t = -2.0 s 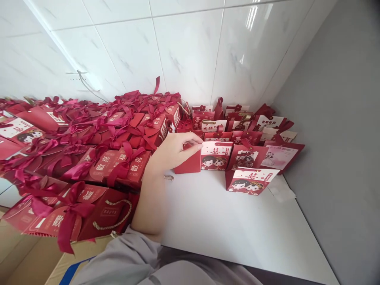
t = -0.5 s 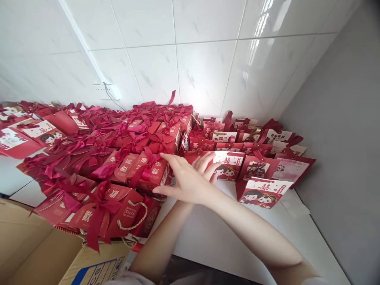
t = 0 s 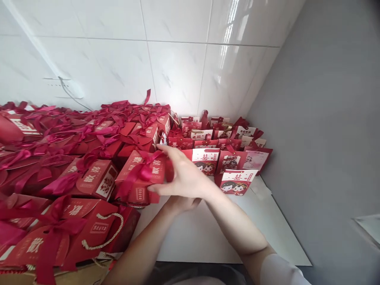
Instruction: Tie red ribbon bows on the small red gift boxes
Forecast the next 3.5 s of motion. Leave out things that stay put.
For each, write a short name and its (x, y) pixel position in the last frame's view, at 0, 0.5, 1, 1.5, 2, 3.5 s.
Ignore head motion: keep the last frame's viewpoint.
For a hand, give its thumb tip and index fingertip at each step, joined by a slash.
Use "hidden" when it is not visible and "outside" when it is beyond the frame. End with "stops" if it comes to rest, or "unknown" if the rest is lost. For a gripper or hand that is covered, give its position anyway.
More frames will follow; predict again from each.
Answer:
small red gift box with ribbon bow: (141, 177) (194, 196) stops
plain red triangular favor bag: (186, 154) (186, 154) (187, 161) (181, 161) (183, 165) (179, 118)
red and white cartoon couple favor bag: (236, 182) (236, 182) (236, 180) (264, 182) (241, 181) hidden
right hand: (154, 191)/(158, 146) (220, 201)/(203, 175) (248, 171)/(242, 172) (278, 171)/(271, 171) (251, 168)/(246, 170) unknown

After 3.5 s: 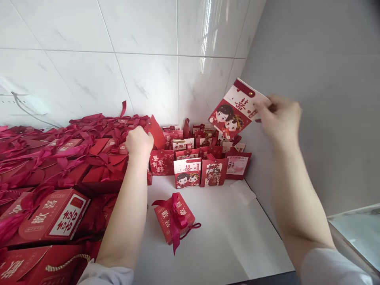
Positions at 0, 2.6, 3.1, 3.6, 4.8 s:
small red gift box with ribbon bow: (175, 217) (188, 212) (187, 211) (183, 209) (183, 207)
left hand: (149, 134)/(145, 134) outside/(42, 269) unknown

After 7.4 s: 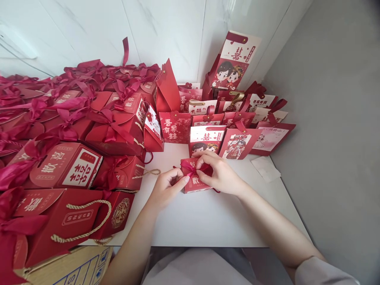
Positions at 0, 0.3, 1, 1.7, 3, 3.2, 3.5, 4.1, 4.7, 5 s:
left hand: (190, 176)/(179, 186) (189, 176)/(179, 186) (181, 169)/(178, 169) (196, 170)/(196, 170) (193, 173)/(196, 172) (191, 171)/(193, 168) (176, 161)/(179, 158) (182, 165)/(178, 170) (168, 163)/(168, 162) (178, 167)/(177, 164)
right hand: (200, 171)/(200, 172) (199, 172)/(199, 171) (212, 169)/(204, 164) (213, 162)/(209, 163) (211, 161)/(209, 164) (210, 165)/(207, 161) (216, 160)/(213, 158) (210, 167)/(205, 168) (212, 164)/(202, 163) (198, 171)/(193, 168)

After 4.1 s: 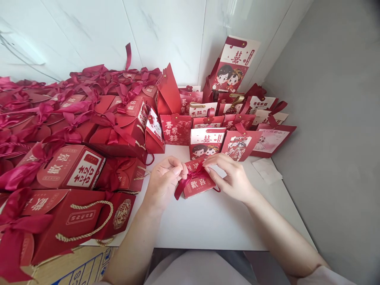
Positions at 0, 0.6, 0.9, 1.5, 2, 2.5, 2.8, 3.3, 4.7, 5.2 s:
small red gift box with ribbon bow: (197, 178) (195, 178) (193, 178) (193, 178) (192, 177) (192, 176) (194, 176) (196, 176) (194, 176) (192, 171)
left hand: (182, 167)/(178, 172) (169, 165)/(169, 164) (178, 169)/(177, 166) (185, 164)/(186, 166) (180, 164)/(177, 170) (184, 167)/(178, 174) (182, 169)/(177, 174) (193, 165)/(188, 156) (188, 200)/(180, 151) (182, 171)/(182, 154)
right hand: (210, 169)/(205, 170) (212, 166)/(202, 165) (199, 173)/(193, 170) (196, 174)/(197, 175) (198, 172)/(197, 176) (198, 173)/(194, 173) (201, 173)/(197, 172) (206, 158)/(217, 172) (205, 199)/(206, 149) (206, 173)/(205, 150)

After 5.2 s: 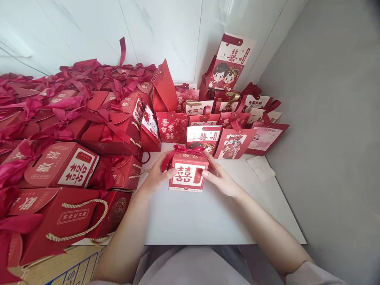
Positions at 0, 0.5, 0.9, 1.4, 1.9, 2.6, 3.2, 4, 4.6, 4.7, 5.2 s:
small red gift box with ribbon bow: (188, 169) (191, 166) (196, 160) (196, 160) (198, 161) (200, 156) (193, 159) (199, 161) (191, 171) (192, 173) (197, 172)
left hand: (178, 169)/(178, 152) (176, 154)/(182, 151) (178, 156)/(192, 149) (176, 155)/(186, 145) unknown
right hand: (202, 171)/(201, 148) (202, 175)/(201, 147) (208, 168)/(211, 142) (207, 165)/(203, 149) (209, 168)/(209, 145) (208, 178)/(227, 146) (213, 169)/(211, 144) (209, 169)/(210, 145) (208, 175)/(202, 160) (207, 177)/(201, 171) (202, 181)/(200, 179)

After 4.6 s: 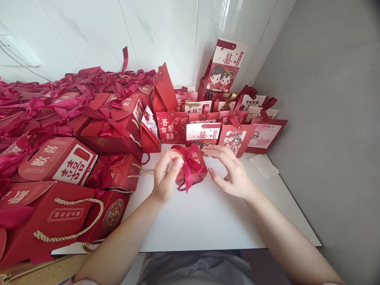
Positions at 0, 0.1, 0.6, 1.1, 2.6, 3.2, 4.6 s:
small red gift box with ribbon bow: (191, 165) (193, 167) (198, 166) (198, 166) (199, 167) (200, 167) (188, 161)
left hand: (180, 159)/(182, 166) (190, 166)/(191, 172) (196, 168)/(197, 176) (198, 170)/(198, 177) (198, 172)/(199, 179) (199, 172)/(199, 178) (165, 145)/(184, 142)
right hand: (209, 171)/(202, 154) (208, 171)/(202, 164) (203, 175)/(201, 173) (202, 175)/(200, 175) (204, 176)/(202, 177) (204, 176)/(203, 177) (203, 165)/(200, 147)

